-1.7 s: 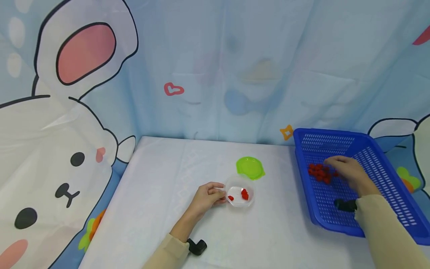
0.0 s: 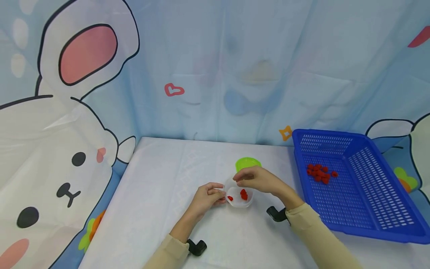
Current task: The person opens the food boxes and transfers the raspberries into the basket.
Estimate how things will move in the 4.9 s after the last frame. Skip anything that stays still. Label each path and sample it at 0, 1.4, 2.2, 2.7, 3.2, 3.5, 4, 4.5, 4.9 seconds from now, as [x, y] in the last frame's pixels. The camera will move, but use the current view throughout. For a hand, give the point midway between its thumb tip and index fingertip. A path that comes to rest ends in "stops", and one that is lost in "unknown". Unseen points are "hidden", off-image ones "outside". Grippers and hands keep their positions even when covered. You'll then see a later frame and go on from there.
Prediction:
red raspberry: [230, 198] [230, 198] [233, 199] [233, 200] [234, 198] [234, 194] [237, 188] [248, 176] [264, 167]
right hand: [247, 180] [242, 194] [245, 197] [244, 196] [244, 194] [244, 190] [248, 183] [261, 172] [279, 163]

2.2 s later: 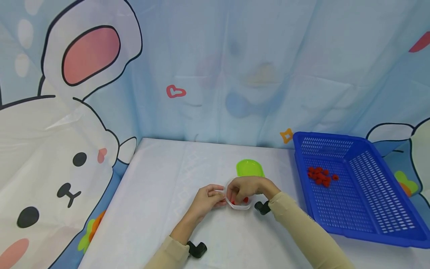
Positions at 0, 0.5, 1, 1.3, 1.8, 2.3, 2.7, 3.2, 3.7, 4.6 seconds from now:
red raspberry: [233, 201] [234, 202] [234, 200] [235, 196] [238, 190] [249, 178] [265, 169] [304, 155] [330, 157] hidden
right hand: [246, 199] [244, 198] [245, 196] [245, 192] [249, 185] [262, 174] [280, 165] [317, 152] [343, 154] [343, 167]

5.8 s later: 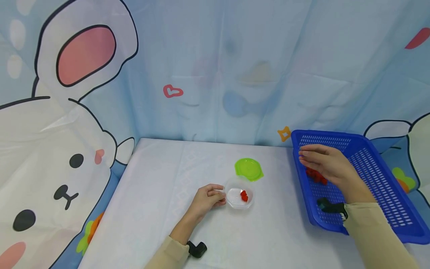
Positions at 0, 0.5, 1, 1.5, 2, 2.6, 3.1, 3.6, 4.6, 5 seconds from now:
red raspberry: [245, 198] [245, 198] [245, 198] [245, 198] [245, 198] [243, 205] [241, 205] [238, 202] [239, 194] [244, 183]
right hand: [311, 151] [268, 165] [248, 182] [246, 192] [248, 197] [248, 202] [248, 202] [246, 197] [247, 186] [252, 175]

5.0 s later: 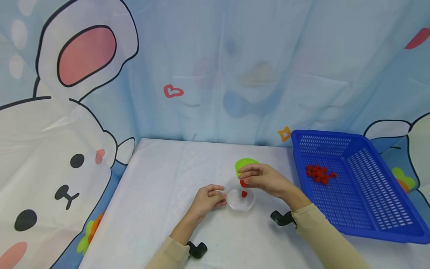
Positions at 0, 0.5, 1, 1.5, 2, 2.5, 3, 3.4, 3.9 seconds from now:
red raspberry: [244, 183] [255, 169] [279, 155] [312, 151] [329, 155] [327, 169] [324, 171] hidden hidden
right hand: [253, 175] [265, 162] [291, 149] [323, 146] [341, 150] [337, 160] [338, 162] [335, 155] [309, 151]

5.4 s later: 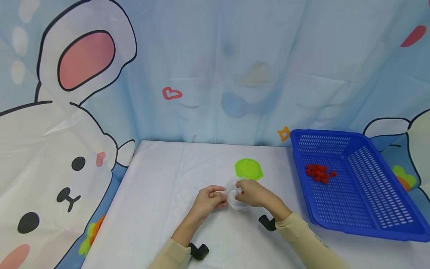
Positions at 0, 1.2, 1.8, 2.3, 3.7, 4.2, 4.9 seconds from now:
red raspberry: hidden hidden hidden [237, 204] [235, 201] [236, 193] [249, 175]
right hand: [247, 191] [247, 192] [248, 200] [249, 200] [245, 196] [247, 188] [259, 170]

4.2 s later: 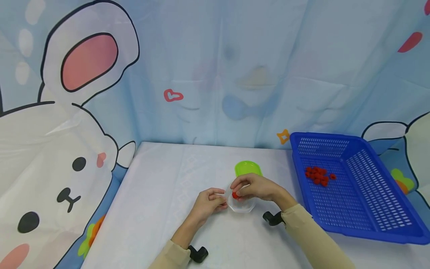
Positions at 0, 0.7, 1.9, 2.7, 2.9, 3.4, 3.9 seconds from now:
red raspberry: [236, 195] [249, 177] [320, 159] [329, 171] [325, 173] hidden hidden
right hand: [247, 189] [259, 172] [329, 154] [342, 166] [341, 166] [338, 162] [331, 157]

